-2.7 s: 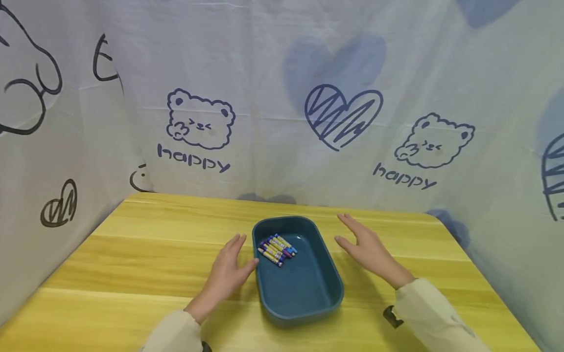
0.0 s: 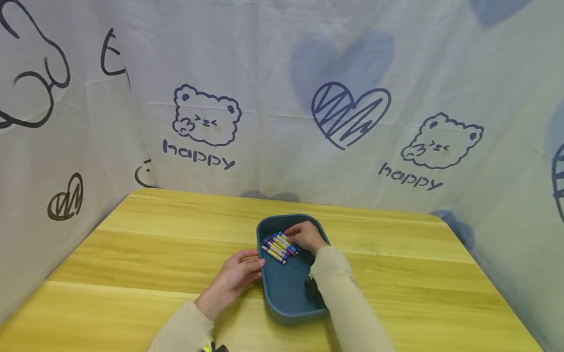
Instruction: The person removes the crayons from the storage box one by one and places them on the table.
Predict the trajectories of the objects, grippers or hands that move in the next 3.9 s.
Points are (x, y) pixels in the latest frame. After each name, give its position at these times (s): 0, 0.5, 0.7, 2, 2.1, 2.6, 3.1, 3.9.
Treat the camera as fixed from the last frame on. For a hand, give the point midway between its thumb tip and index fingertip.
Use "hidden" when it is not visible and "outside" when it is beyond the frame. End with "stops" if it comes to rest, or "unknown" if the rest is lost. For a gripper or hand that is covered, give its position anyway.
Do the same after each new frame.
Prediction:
blue crayon with yellow wrapper: (289, 242) (290, 242) (290, 240) (309, 215) (315, 215) (341, 226) (345, 238) (343, 249)
right hand: (284, 233) (284, 234) (283, 232) (302, 209) (307, 208) (331, 217) (336, 230) (334, 240)

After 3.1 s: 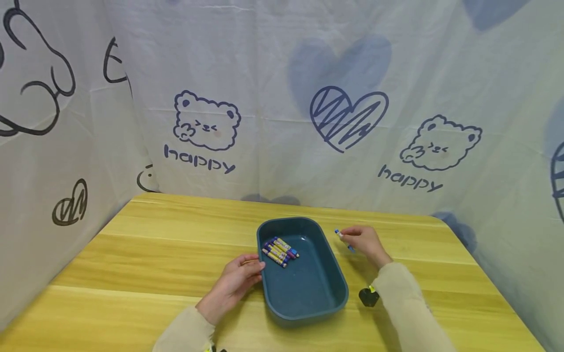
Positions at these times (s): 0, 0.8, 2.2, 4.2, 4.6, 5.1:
right hand: (336, 232) (334, 242) (339, 229) (286, 228) (283, 235) (282, 238)

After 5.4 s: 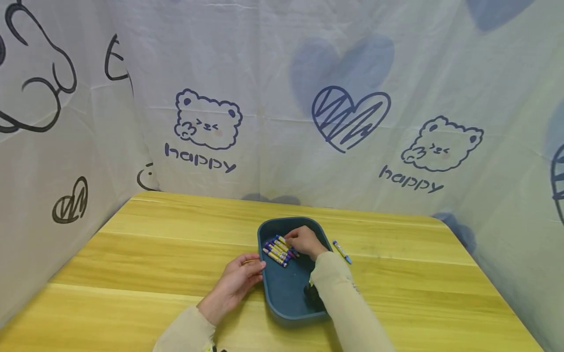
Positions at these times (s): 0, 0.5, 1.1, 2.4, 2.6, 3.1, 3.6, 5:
blue crayon with yellow wrapper: (287, 243) (289, 243) (289, 234) (325, 222) (332, 223) (345, 234) (352, 246) (352, 251)
right hand: (283, 237) (285, 236) (284, 227) (318, 214) (325, 215) (337, 225) (344, 237) (345, 242)

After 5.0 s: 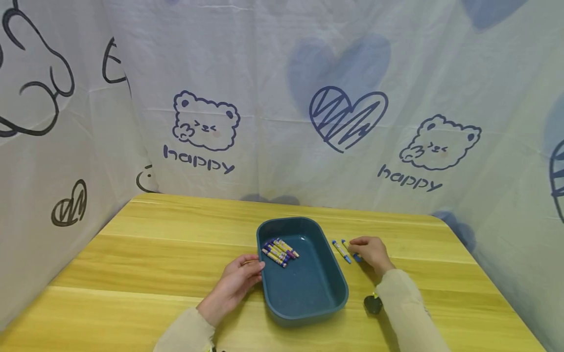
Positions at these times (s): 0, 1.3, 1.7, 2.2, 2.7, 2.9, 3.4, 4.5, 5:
purple crayon with yellow wrapper: (284, 247) (284, 247) (284, 247) (284, 247) (284, 247) (284, 247) (283, 248) (282, 244) (287, 225)
right hand: (344, 242) (314, 208) (296, 215) (285, 226) (282, 235) (280, 237) (278, 242) (277, 235) (283, 219)

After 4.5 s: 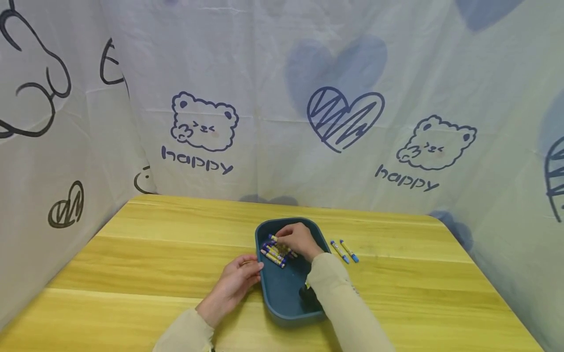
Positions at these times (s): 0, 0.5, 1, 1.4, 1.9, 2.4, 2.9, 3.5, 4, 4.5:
purple crayon with yellow wrapper: (280, 243) (285, 225) (311, 210) (327, 215) (346, 232) (357, 242) (360, 246) stops
right hand: (275, 235) (281, 219) (305, 206) (321, 210) (337, 226) (348, 236) (352, 240) (351, 242) (351, 240) (347, 221)

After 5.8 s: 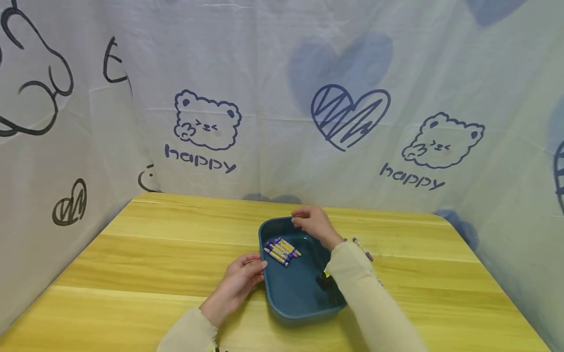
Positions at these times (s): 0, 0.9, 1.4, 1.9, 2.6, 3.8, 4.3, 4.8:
pink-purple crayon with yellow wrapper: (290, 246) (290, 246) (290, 247) (290, 247) (288, 240) (310, 211) (338, 213) (353, 224)
right hand: (290, 216) (284, 232) (284, 240) (284, 241) (282, 234) (303, 207) (329, 208) (342, 218)

